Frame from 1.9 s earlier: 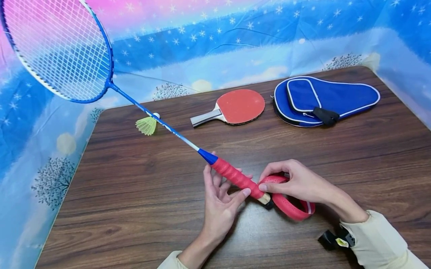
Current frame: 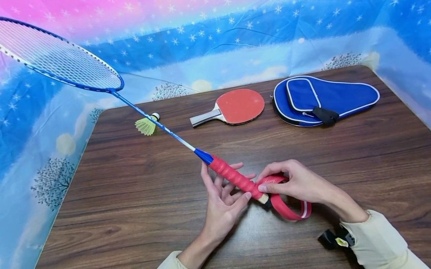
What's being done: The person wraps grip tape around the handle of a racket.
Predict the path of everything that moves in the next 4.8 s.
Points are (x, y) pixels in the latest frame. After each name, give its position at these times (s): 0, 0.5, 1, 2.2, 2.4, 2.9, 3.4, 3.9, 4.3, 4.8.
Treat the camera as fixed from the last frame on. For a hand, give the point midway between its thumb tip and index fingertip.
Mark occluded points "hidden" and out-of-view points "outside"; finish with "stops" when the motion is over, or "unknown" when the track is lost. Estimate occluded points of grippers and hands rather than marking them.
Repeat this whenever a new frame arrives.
red grip tape: (277, 199) (277, 201) (278, 200) (278, 197) (278, 197) (279, 199) (276, 197) (277, 198) (276, 182) (274, 182)

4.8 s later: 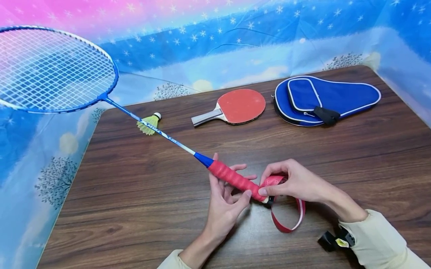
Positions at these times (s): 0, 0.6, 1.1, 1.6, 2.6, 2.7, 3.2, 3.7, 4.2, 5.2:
blue and white badminton racket: (150, 126) (150, 125) (157, 119) (155, 118) (154, 122) (156, 119) (148, 126) (152, 127) (153, 127) (145, 129)

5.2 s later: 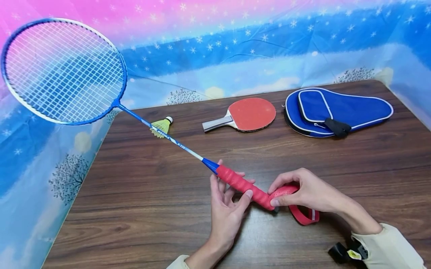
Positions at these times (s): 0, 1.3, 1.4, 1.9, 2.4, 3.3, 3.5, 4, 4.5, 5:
blue and white badminton racket: (160, 132) (163, 128) (166, 124) (162, 131) (162, 121) (164, 131) (165, 135) (167, 136) (176, 139) (175, 144)
right hand: (265, 194) (265, 191) (264, 192) (263, 197) (263, 196) (267, 198) (268, 195) (264, 197) (265, 201) (266, 203)

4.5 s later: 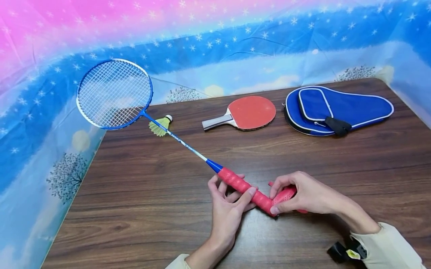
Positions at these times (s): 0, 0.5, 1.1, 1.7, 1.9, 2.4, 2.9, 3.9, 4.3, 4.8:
blue and white badminton racket: (175, 137) (174, 142) (171, 145) (174, 140) (173, 139) (173, 141) (177, 140) (174, 144) stops

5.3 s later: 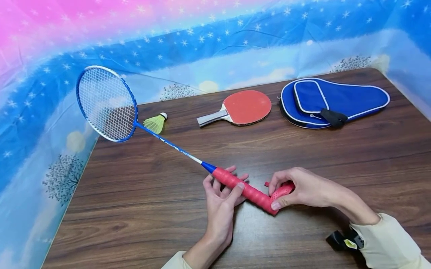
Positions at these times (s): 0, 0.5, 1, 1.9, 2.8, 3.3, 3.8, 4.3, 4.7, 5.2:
red grip tape: (284, 191) (283, 195) (286, 190) (282, 194) (282, 195) (286, 185) (287, 181) (287, 181) (287, 185) (286, 189)
right hand: (265, 196) (266, 200) (268, 195) (264, 200) (264, 201) (269, 191) (268, 187) (268, 187) (267, 192) (268, 196)

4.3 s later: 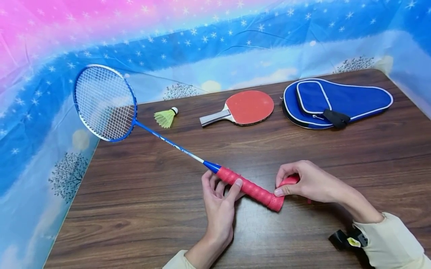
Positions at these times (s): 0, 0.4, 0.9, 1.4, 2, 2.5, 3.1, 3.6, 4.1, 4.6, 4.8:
blue and white badminton racket: (170, 142) (171, 140) (170, 141) (170, 146) (172, 143) (174, 139) (177, 137) (176, 136) (177, 138) (175, 140) (173, 139)
red grip tape: (288, 182) (288, 186) (287, 189) (290, 185) (291, 186) (288, 190) (293, 187) (293, 187) (287, 193) (285, 196) (284, 197)
right hand: (270, 187) (269, 191) (270, 196) (271, 194) (272, 196) (269, 197) (274, 196) (274, 198) (269, 201) (266, 205) (267, 206)

